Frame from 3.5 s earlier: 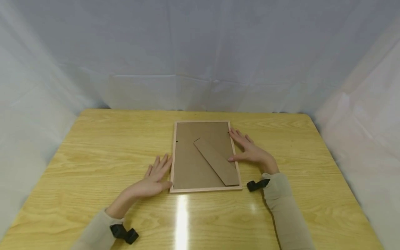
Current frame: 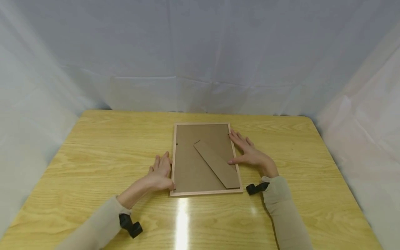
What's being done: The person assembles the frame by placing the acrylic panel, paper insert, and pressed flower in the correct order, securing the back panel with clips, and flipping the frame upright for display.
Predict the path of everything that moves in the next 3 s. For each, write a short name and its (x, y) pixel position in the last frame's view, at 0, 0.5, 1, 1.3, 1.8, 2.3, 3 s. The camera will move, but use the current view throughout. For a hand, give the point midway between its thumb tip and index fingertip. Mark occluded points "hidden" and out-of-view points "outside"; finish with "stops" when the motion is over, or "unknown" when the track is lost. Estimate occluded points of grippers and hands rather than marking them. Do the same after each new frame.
left hand: (169, 175) (168, 172) (168, 166) (169, 165) stops
right hand: (224, 147) (224, 147) (223, 150) (222, 153) (221, 154) (205, 156) (203, 150)

